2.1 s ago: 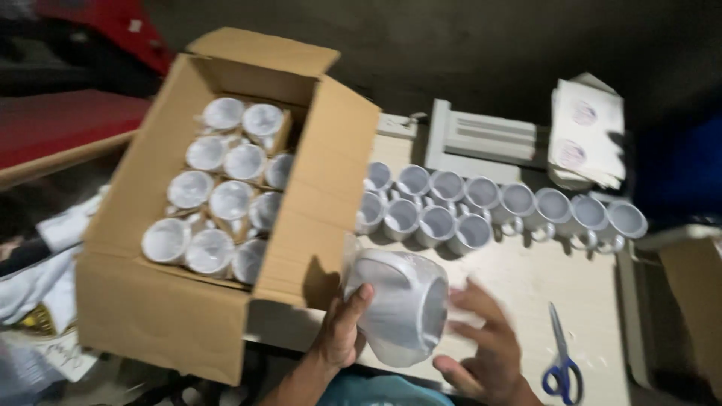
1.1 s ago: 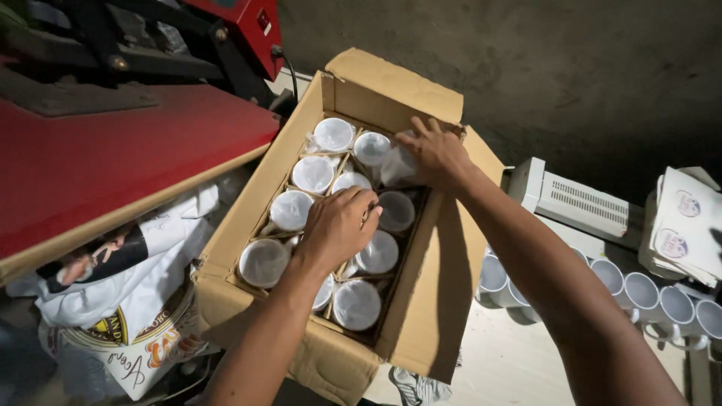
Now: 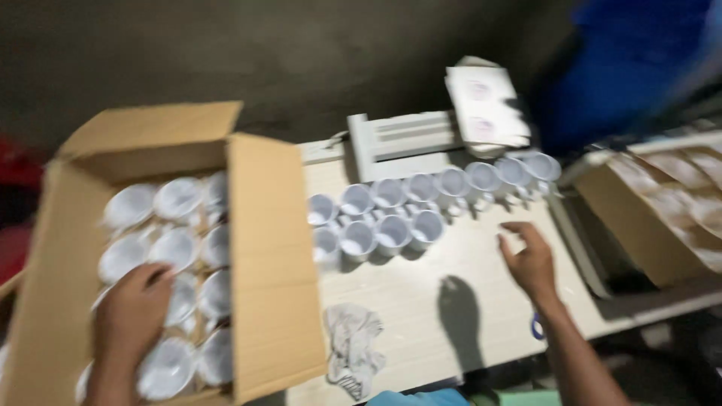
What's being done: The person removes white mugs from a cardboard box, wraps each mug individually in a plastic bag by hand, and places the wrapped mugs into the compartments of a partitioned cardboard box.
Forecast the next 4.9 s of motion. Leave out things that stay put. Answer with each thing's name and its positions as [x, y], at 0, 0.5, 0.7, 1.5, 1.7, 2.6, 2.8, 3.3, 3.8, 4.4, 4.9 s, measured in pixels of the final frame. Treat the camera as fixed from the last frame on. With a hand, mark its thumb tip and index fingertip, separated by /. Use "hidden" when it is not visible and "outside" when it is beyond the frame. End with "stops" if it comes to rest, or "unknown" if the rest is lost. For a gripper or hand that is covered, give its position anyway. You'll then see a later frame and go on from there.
partitioned cardboard tray with bags: [660, 214] outside outside [558, 178] [541, 190] [270, 307] [265, 298] [270, 305] [261, 301] [268, 283] [275, 266]
clear plastic bag: hidden hidden [703, 255] [590, 277] [572, 287] [339, 326] [330, 310] [332, 325] [329, 332] [329, 334] [334, 321]
clear plastic bag: hidden [668, 203] [669, 207] [509, 270] [497, 273] [261, 331] [258, 318] [266, 328] [263, 336] [269, 340] [273, 332]
left hand: [168, 276]/[165, 266] [319, 262]/[316, 248] [463, 257]/[469, 240] [438, 273]/[417, 235] [408, 276]/[393, 246] [111, 401]/[100, 364] [125, 369]/[132, 342] [146, 369]/[167, 337] [146, 391]/[159, 368] [171, 371]/[176, 349] [235, 253]/[188, 239]
right hand: [500, 238]/[505, 225] [654, 257]/[679, 242] [661, 265]/[674, 255] [561, 307]/[561, 302] [569, 315]/[577, 303] [367, 377]/[365, 359] [353, 364]/[346, 347] [352, 363]/[344, 349] [350, 361]/[338, 358] [358, 373]/[340, 360] [336, 268]/[334, 210]

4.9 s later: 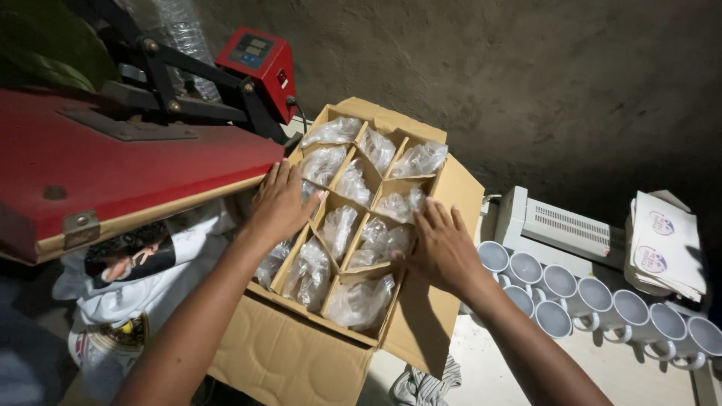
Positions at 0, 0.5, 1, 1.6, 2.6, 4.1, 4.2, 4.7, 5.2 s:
clear plastic bag: [361, 302] [359, 307] [360, 307] [359, 307] [567, 402] [558, 380] [567, 388] [574, 352] [627, 372]
white mug: [551, 320] [551, 320] [551, 320] [551, 320] [551, 320] [605, 396] [585, 391] [559, 358] [613, 366]
left hand: [319, 193]/[293, 163] [331, 202]/[301, 177] [332, 203]/[301, 178] [342, 216]/[325, 187] [566, 402]/[544, 390] [534, 386]/[536, 349] [548, 392]/[557, 351] outside outside
right hand: [392, 254]/[419, 206] [387, 267]/[406, 215] [387, 260]/[407, 211] [384, 299]/[385, 292] outside/[588, 404] outside outside [555, 402]/[551, 392] outside/[583, 387]

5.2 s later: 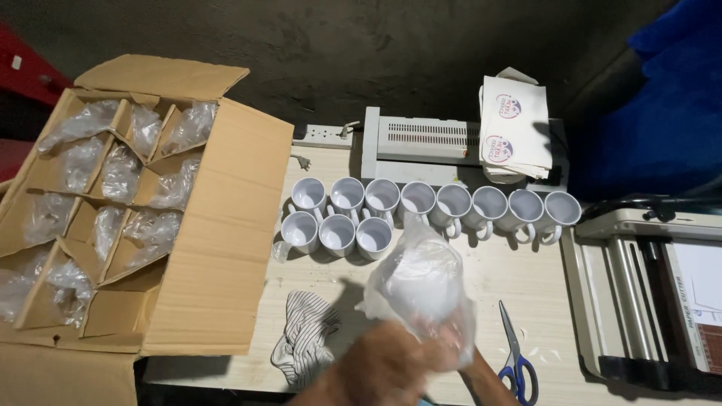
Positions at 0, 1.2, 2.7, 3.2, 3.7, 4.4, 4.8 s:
clear plastic bag: [421, 288] [392, 311] [380, 318] [341, 330] [181, 357] [110, 309] [122, 315]
white mug: [425, 280] [383, 318] [381, 326] [341, 334] [182, 357] [113, 307] [127, 315]
left hand: [416, 357]/[433, 343] [360, 289]/[387, 289] [359, 301]/[379, 292] [291, 335]/[310, 294] [122, 338]/[190, 314] [55, 299]/[76, 292] [16, 282]/[29, 269]
right hand: [390, 332]/[394, 311] [461, 329]/[465, 295] [373, 371]/[377, 337] [357, 385]/[357, 345] outside/[144, 339] [65, 284]/[113, 234] [31, 289]/[43, 261]

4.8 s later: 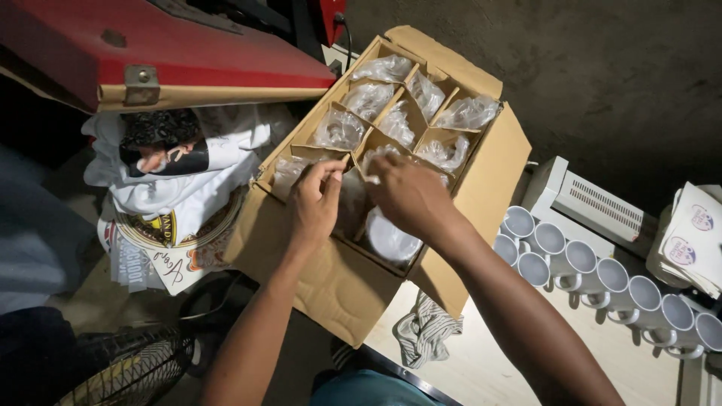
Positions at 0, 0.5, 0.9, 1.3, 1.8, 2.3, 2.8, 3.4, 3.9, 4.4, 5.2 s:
clear plastic bag: [351, 197] [360, 188] [486, 316] [534, 328] [541, 337] [549, 342] [533, 329] [530, 338] [571, 338] [592, 324] [589, 373]
white mug: [530, 271] [530, 271] [530, 271] [530, 271] [530, 271] [530, 271] [530, 271] [541, 302] [586, 347] [574, 324] [579, 347]
left hand: [338, 174]/[342, 167] [366, 198]/[351, 165] [484, 288]/[470, 279] [519, 309]/[515, 302] [513, 301]/[518, 312] [529, 340]/[543, 332] [506, 320]/[525, 295] [505, 332]/[519, 301] [561, 344]/[579, 308] [621, 397]/[672, 382] [594, 322]/[575, 305]
right hand: [368, 188]/[376, 169] [391, 186]/[388, 176] [529, 327]/[531, 309] [634, 340]/[622, 329] [639, 369]/[647, 361] [543, 368]/[575, 323] [559, 311]/[557, 302] [530, 315]/[532, 311] [578, 374]/[573, 361] [560, 358]/[554, 345] [551, 379]/[553, 354]

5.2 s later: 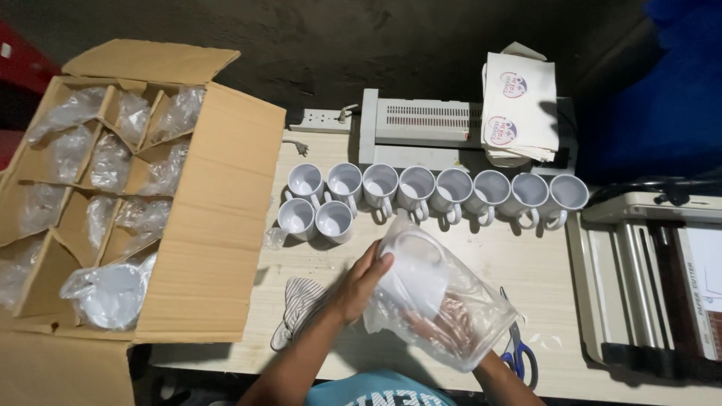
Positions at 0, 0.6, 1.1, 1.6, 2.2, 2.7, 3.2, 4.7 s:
clear plastic bag: [434, 299] [393, 292] [396, 286] [393, 285] [388, 282] [402, 321] [403, 297] [416, 308]
white mug: [413, 280] [384, 292] [386, 292] [383, 293] [377, 289] [399, 327] [383, 300] [393, 304]
left hand: [388, 258]/[392, 241] [354, 263]/[384, 267] [355, 268]/[386, 267] [350, 276]/[377, 270] [355, 279]/[383, 276] [382, 290]/[404, 295] [356, 277]/[390, 277] [369, 282]/[392, 281]
right hand: [408, 320]/[407, 293] [416, 295]/[437, 258] [468, 265]/[472, 250] [404, 341]/[399, 312] [428, 334]/[437, 257] [419, 285]/[411, 283] [483, 312]/[472, 274] [413, 343]/[401, 319]

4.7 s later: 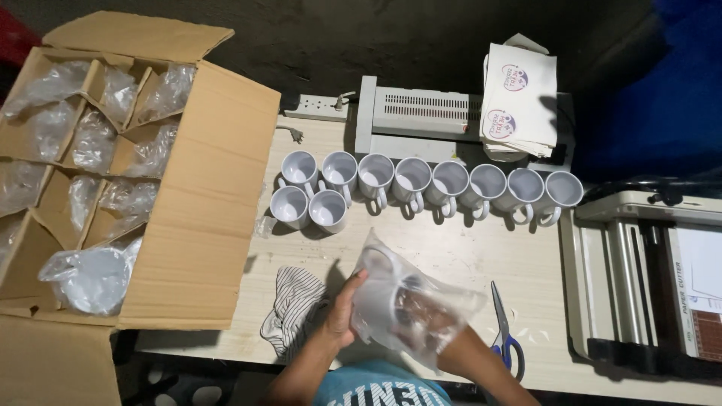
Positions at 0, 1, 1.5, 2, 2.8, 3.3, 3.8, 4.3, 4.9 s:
clear plastic bag: [408, 302] [429, 319] [386, 306] [374, 302] [378, 305] [359, 307] [324, 309] [120, 314] [8, 262]
white mug: [386, 298] [396, 304] [375, 295] [366, 295] [380, 300] [361, 302] [328, 306] [123, 310] [10, 264]
left hand: [362, 276]/[385, 275] [369, 268]/[401, 278] [354, 270]/[384, 273] [372, 279]/[391, 271] [356, 275]/[388, 282] [336, 285]/[365, 279] [297, 295]/[316, 269] [91, 316]/[118, 269] outside
right hand: [404, 337]/[393, 313] [398, 322]/[401, 315] [422, 316]/[451, 280] [421, 325]/[439, 245] [396, 311]/[391, 292] [384, 317]/[370, 301] [350, 342]/[352, 308] [108, 357]/[147, 255] outside/[4, 200]

